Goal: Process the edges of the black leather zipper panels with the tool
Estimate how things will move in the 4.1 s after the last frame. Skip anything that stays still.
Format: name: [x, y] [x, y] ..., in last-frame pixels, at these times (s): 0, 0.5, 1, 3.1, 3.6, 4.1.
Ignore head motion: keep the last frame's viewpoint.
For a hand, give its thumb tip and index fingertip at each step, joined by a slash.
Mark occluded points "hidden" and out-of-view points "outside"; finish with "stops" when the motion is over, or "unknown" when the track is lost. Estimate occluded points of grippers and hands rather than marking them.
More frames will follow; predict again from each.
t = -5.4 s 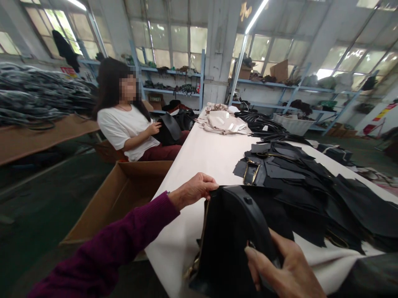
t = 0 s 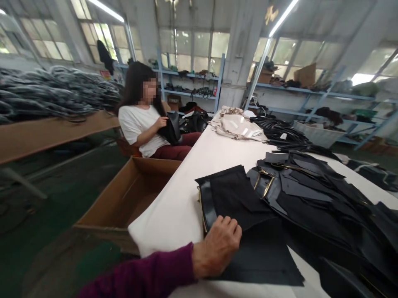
black curved handheld tool: hidden hidden [246, 229] hidden hidden outside
black leather zipper panel: [248, 225] [236, 223] [232, 232] [232, 222] [229, 219] [226, 215]
left hand: [236, 240]/[243, 233] [200, 189]/[199, 187] [216, 201]/[220, 197] [222, 265]/[236, 267] [214, 243]/[218, 244] [209, 235]/[214, 235]

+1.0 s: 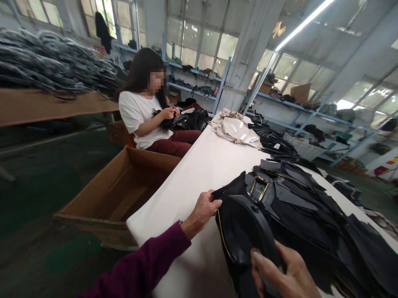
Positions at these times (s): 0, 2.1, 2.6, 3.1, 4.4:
black curved handheld tool: [258, 229] hidden hidden [249, 292] outside
black leather zipper panel: [238, 232] [236, 222] [230, 219] stops
left hand: [224, 202]/[227, 198] [227, 261]/[239, 264] [217, 241]/[220, 242] [212, 233]/[216, 234] [210, 235]/[214, 242]

